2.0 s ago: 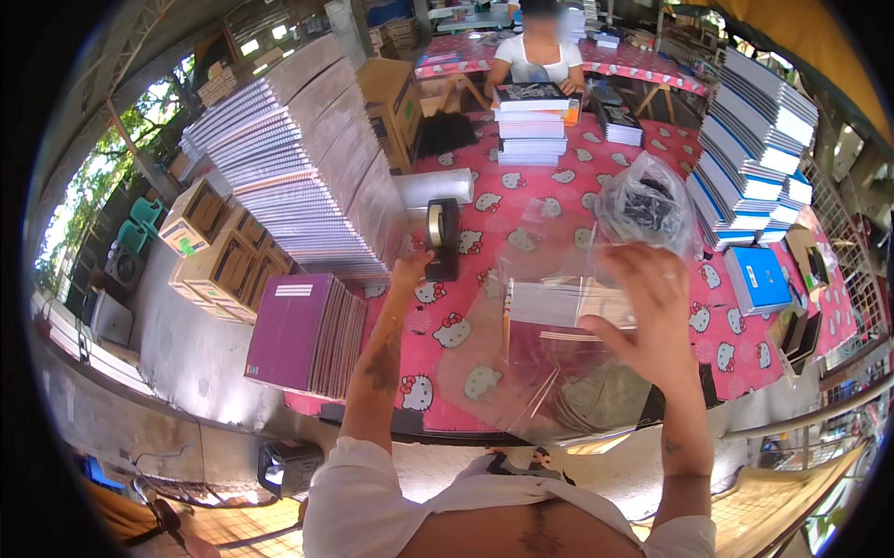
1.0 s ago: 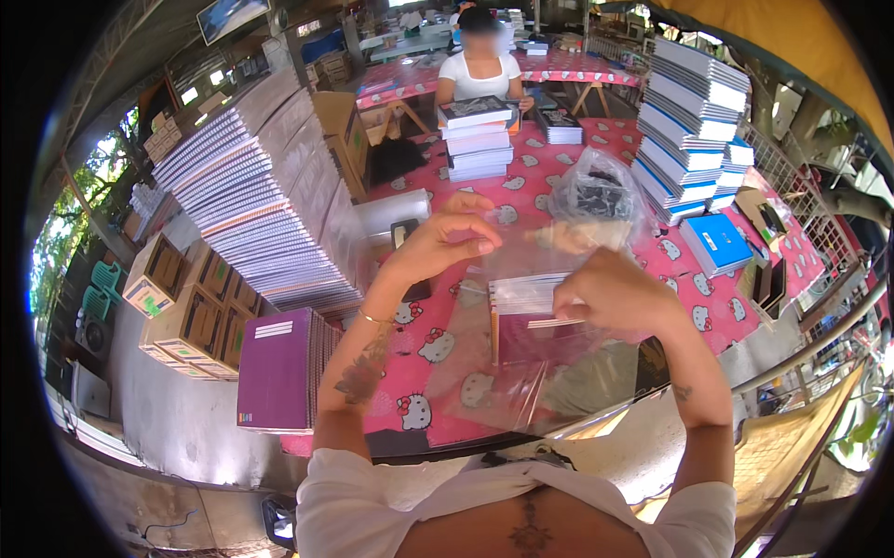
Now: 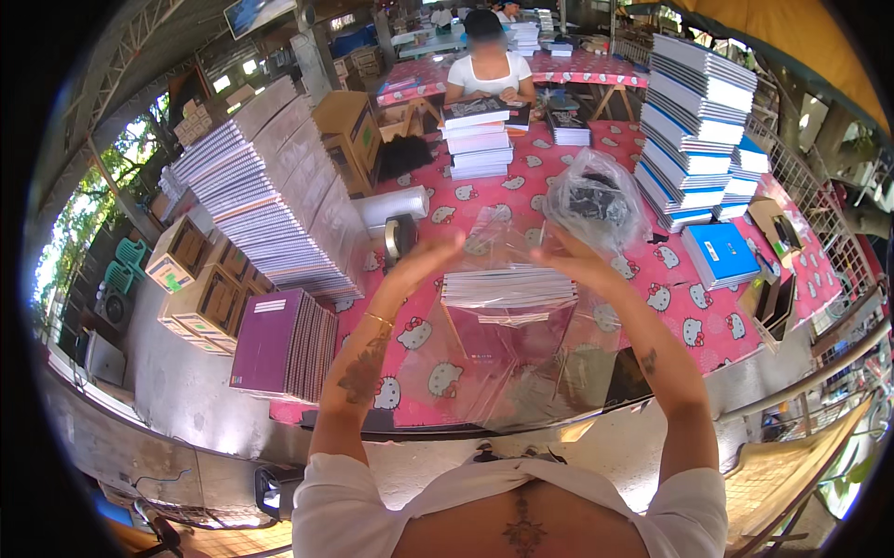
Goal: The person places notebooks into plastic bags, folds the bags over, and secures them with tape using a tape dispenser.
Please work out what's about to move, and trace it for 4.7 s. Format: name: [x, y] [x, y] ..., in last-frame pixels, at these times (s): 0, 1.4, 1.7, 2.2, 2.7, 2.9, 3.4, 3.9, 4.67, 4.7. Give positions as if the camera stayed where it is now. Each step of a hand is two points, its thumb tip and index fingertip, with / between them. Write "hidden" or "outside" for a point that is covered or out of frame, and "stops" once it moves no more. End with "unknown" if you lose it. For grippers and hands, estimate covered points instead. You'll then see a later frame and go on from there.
plastic-wrapped bundle of purple notebooks: [508, 307] [502, 312] [507, 312] [515, 309] [517, 312] [497, 311] [499, 313] [509, 315] [239, 341] [239, 341]
left hand: [465, 244]/[459, 233] [472, 323]/[481, 288] [476, 300]/[483, 273] [498, 246]/[502, 247] [397, 272]/[399, 274] [370, 285]/[369, 288] [496, 282]/[497, 278] [455, 336]/[457, 307] [210, 333]/[222, 342] [213, 335]/[224, 342]
right hand: [534, 252]/[533, 231] [537, 316]/[523, 295] [532, 301]/[532, 281] [536, 282]/[533, 267] [540, 280]/[538, 269] [526, 278]/[523, 265] [531, 281]/[529, 262] [565, 335]/[580, 290] [267, 333]/[280, 335] [267, 333]/[281, 335]

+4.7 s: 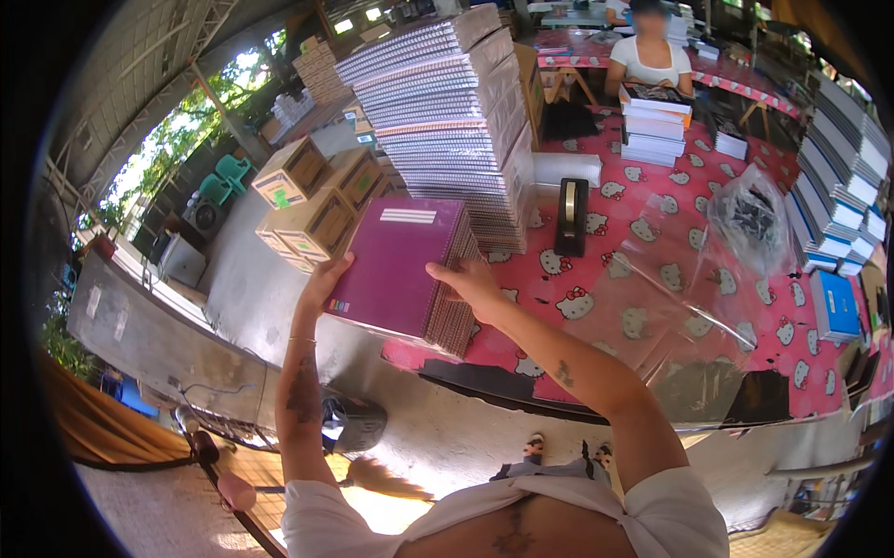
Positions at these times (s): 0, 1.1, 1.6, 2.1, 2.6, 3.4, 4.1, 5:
plastic-wrapped bundle of purple notebooks: [397, 268] [419, 253] stops
notebook bundle with blue front and purple back: [835, 304] [835, 304] [848, 306] [841, 313] [863, 346] [864, 382] [858, 406] [852, 394]
clear plastic wrapping sheet: [670, 297] [676, 318] [674, 311] stops
left hand: [353, 254]/[360, 264] [643, 330]/[643, 304] [833, 290]/[831, 268] [833, 297]/[813, 292] [821, 363]/[824, 336] [830, 384]/[845, 360] [826, 398]/[833, 397] [821, 393]/[846, 371]
right hand: [431, 266]/[440, 271] [758, 340]/[772, 320] [843, 325]/[836, 330] [840, 336]/[835, 340] [851, 377]/[851, 363] [823, 424]/[837, 398] [826, 394]/[823, 368] [805, 429]/[826, 421]

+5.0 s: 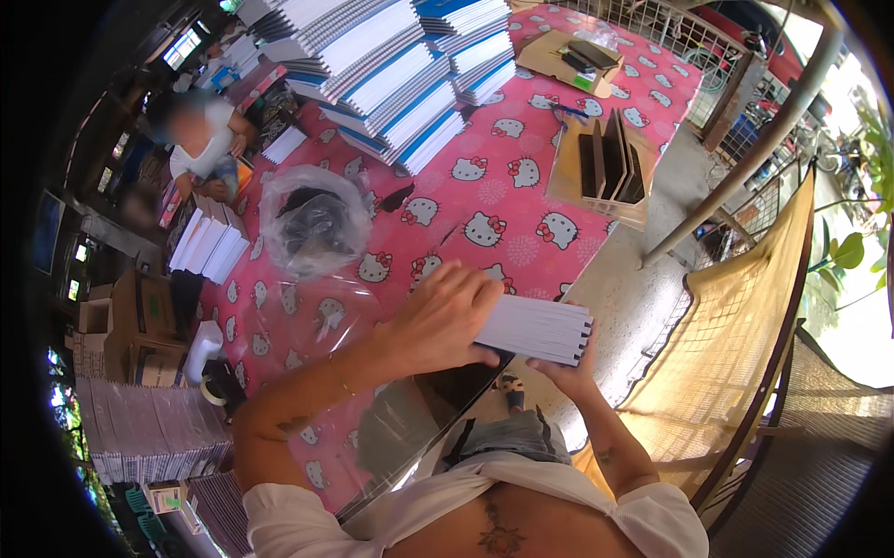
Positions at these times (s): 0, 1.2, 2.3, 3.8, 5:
notebook bundle with blue front and purple back: [520, 328] [514, 333] [306, 384] stops
clear plastic wrapping sheet: [349, 377] [349, 377] [349, 377] [329, 393] [328, 372]
left hand: [479, 350]/[495, 287] [494, 356]/[479, 301] [290, 404]/[297, 407] [344, 482]/[340, 477] [262, 314]/[258, 310]
right hand: [526, 369]/[570, 304] [547, 351]/[572, 287] [339, 338]/[353, 328] [418, 410]/[422, 408] [341, 448]/[316, 425]

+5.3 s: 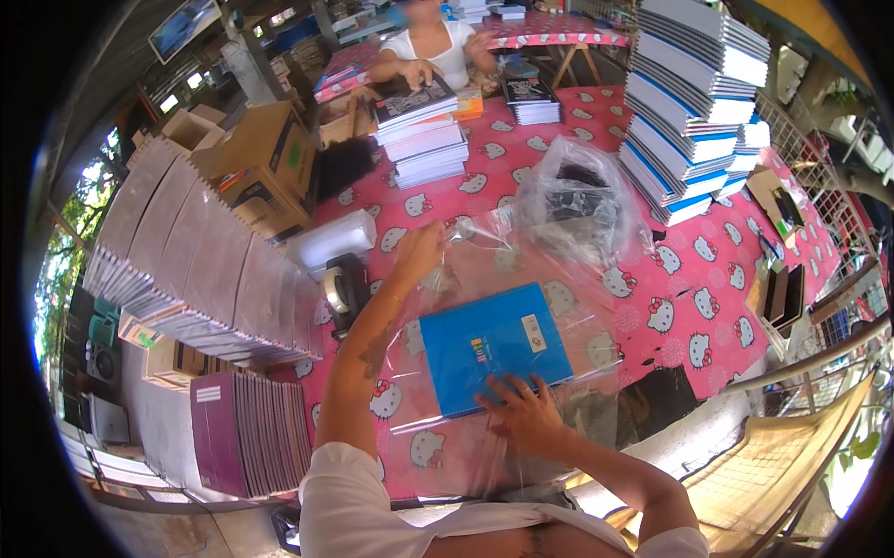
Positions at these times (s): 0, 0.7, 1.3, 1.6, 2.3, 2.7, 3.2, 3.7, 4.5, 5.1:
clear plastic wrapping sheet: [496, 342] [496, 349] [490, 353] [490, 347] [494, 348] [495, 350] [488, 354] [484, 355] [491, 347] [495, 361]
left hand: [444, 241]/[439, 233] [481, 361]/[483, 348] [487, 368]/[484, 353] [481, 359]/[476, 345] [347, 327]/[349, 326] [354, 353]/[352, 353] [490, 367]/[468, 372] [500, 389]/[495, 394] [466, 412]/[446, 380] [483, 456]/[474, 422]
right hand: [494, 431]/[481, 398] [482, 422]/[472, 390] [513, 374]/[506, 343] [523, 396]/[506, 358] [530, 400]/[517, 361] [529, 399]/[520, 364] [510, 394]/[505, 360] [471, 305]/[481, 297] [548, 381]/[546, 350] [558, 440]/[570, 398]

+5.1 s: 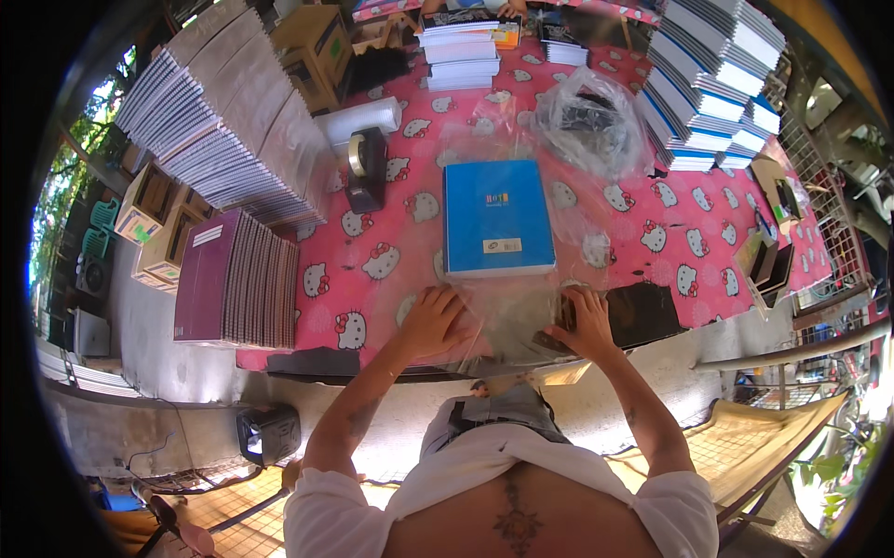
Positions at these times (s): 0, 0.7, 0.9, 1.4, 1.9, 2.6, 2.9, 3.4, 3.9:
clear plastic wrapping sheet: [499, 234] [498, 230] [498, 230] [497, 229] [495, 230] [496, 224] [500, 215] [498, 210] [502, 216]
left hand: [470, 332]/[468, 292] [452, 289]/[446, 275] [450, 268]/[438, 263] [457, 273]/[436, 261] [457, 277]/[444, 266] [502, 276]/[503, 267] [502, 259]/[501, 255] [495, 247]/[486, 216] [363, 185]/[366, 192]
right hand: [546, 328]/[564, 286] [537, 298]/[537, 283] [544, 288]/[542, 276] [549, 269]/[561, 251] [546, 276]/[558, 255] [527, 298]/[525, 274] [513, 273]/[504, 252] [519, 260]/[552, 216] [523, 265]/[561, 217]

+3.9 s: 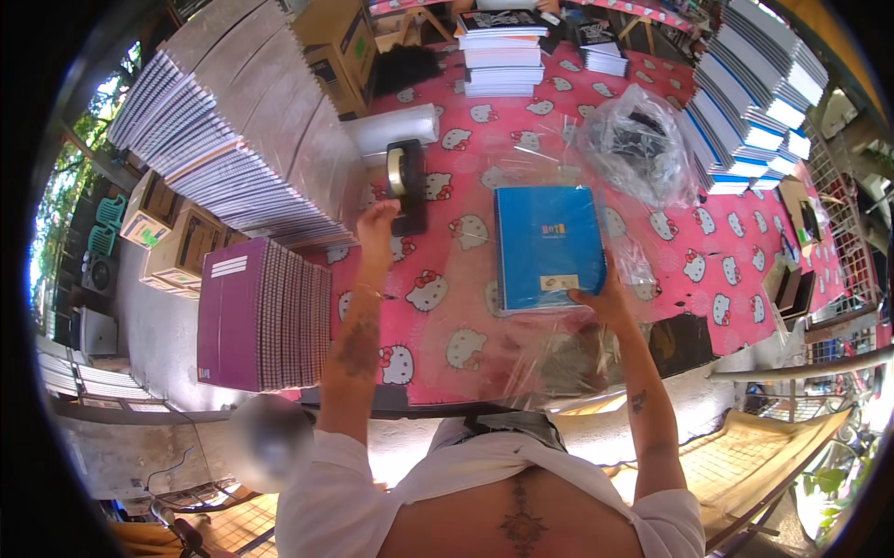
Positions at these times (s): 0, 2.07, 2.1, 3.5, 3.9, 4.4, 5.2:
notebook bundle with blue front and purple back: [550, 250] [511, 268] [499, 267] [568, 314] [559, 308] [567, 310] [573, 294]
clear plastic wrapping sheet: [549, 244] [497, 243] [485, 242] [568, 293] [565, 285] [571, 288] [575, 273]
left hand: [399, 207]/[401, 214] [568, 311]/[490, 299] [559, 314]/[480, 305] [389, 204]/[391, 204] [384, 223]/[382, 219] [497, 212]/[507, 190] [581, 242]/[585, 231]
right hand: [570, 296]/[607, 246] [582, 248]/[575, 212] [587, 236]/[588, 201] [533, 293]/[553, 269] [498, 267]/[524, 235] [543, 282]/[548, 249] [619, 331]/[596, 283]

